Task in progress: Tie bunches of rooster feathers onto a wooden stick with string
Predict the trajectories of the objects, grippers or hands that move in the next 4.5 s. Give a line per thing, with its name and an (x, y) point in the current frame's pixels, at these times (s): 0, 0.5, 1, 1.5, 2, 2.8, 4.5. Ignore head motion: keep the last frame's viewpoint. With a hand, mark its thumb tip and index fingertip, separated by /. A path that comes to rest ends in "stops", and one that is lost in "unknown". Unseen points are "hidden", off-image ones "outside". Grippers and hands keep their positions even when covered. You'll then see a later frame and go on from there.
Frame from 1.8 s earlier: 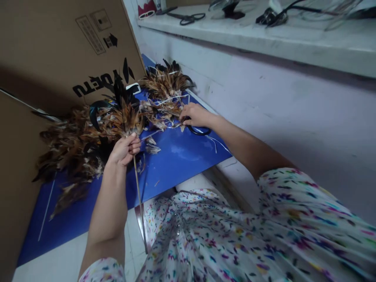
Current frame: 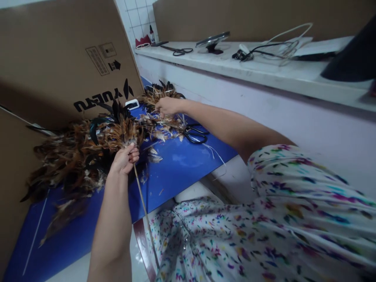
wooden stick with feather bunch: (130, 145) (132, 145) (133, 146) (139, 146) (140, 146) (139, 137) (118, 145)
white string: (179, 116) (182, 75) (164, 107) (161, 109) (161, 109) (159, 123) hidden
left hand: (137, 144)/(130, 149) (136, 145)/(131, 150) (141, 143)/(134, 150) (147, 144)/(144, 149) (149, 145)/(145, 150) (143, 142)/(144, 141) (125, 154)/(121, 157)
right hand: (162, 111)/(159, 115) (159, 25)/(164, 48) (148, 109)/(147, 109) (148, 144)/(147, 147) (149, 145)/(149, 147) (165, 131)/(166, 133) unknown

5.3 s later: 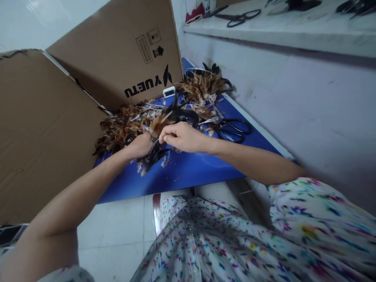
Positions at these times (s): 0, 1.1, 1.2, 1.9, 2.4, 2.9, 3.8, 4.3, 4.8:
wooden stick with feather bunch: hidden (149, 137) (149, 137) (147, 129) (154, 133) (160, 137) (169, 149) (155, 134) (156, 133)
white string: (160, 140) (173, 135) (173, 134) (177, 132) (178, 128) (175, 131) (166, 137) (163, 143) (167, 141)
right hand: (167, 139)/(161, 145) (174, 136)/(177, 135) (175, 134)/(178, 134) (181, 131)/(183, 131) (184, 127)/(186, 127) (178, 127)/(180, 129) (162, 137)/(166, 134) (163, 146)/(167, 151) (169, 148)/(171, 151)

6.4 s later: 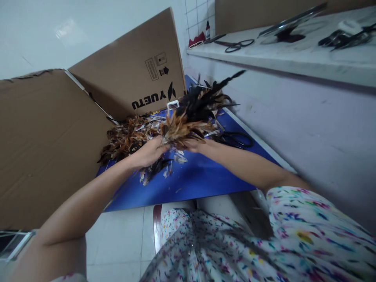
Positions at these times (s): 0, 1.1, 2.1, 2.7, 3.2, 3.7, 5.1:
wooden stick with feather bunch: (166, 139) (172, 142) (175, 141) stops
white string: hidden (202, 143) (208, 137) stops
right hand: (166, 137)/(164, 135) (173, 145)/(176, 149) (176, 134)/(184, 141) stops

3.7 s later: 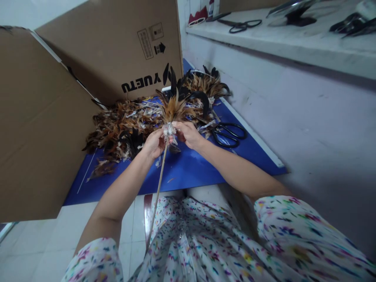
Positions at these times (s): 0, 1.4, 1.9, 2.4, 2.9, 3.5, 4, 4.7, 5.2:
wooden stick with feather bunch: (169, 129) (168, 129) (169, 131) (171, 131) (173, 134) (174, 139) stops
white string: (203, 126) (203, 126) (201, 126) (204, 131) (206, 133) (207, 132) (207, 129) (201, 125) (179, 135)
left hand: (166, 128)/(168, 130) (162, 123)/(161, 126) (166, 127)/(165, 131) (168, 128)/(168, 132) (173, 132)/(171, 136) (175, 136)/(174, 138) (176, 138)/(174, 136) (177, 138)/(177, 138) (175, 137)/(174, 137)
right hand: (171, 122)/(178, 131) (169, 124)/(178, 132) (172, 128)/(174, 135) (169, 131)/(176, 137) (170, 132)/(180, 137) (180, 138)/(178, 140) (181, 137)/(179, 139) (179, 134)/(177, 136) (186, 141)/(182, 145)

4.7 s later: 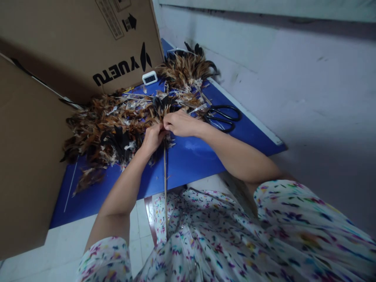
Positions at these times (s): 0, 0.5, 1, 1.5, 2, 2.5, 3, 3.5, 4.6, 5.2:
white string: (191, 112) (169, 128) (180, 108) (179, 107) (179, 108) (179, 109) (177, 107) (179, 107) stops
left hand: (167, 131)/(167, 131) (165, 130)/(164, 130) (164, 131)/(163, 130) (164, 130)/(163, 130) (164, 131)/(162, 130) (166, 130)/(161, 130) (167, 130)/(161, 129) (163, 130)/(162, 130) (163, 132)/(161, 131) (161, 130)/(160, 128)
right hand: (168, 126)/(166, 129) (177, 133)/(173, 139) (169, 128)/(164, 128) (170, 128)/(165, 127) (169, 128)/(165, 128) (168, 129)/(168, 131) (167, 126)/(163, 127) stops

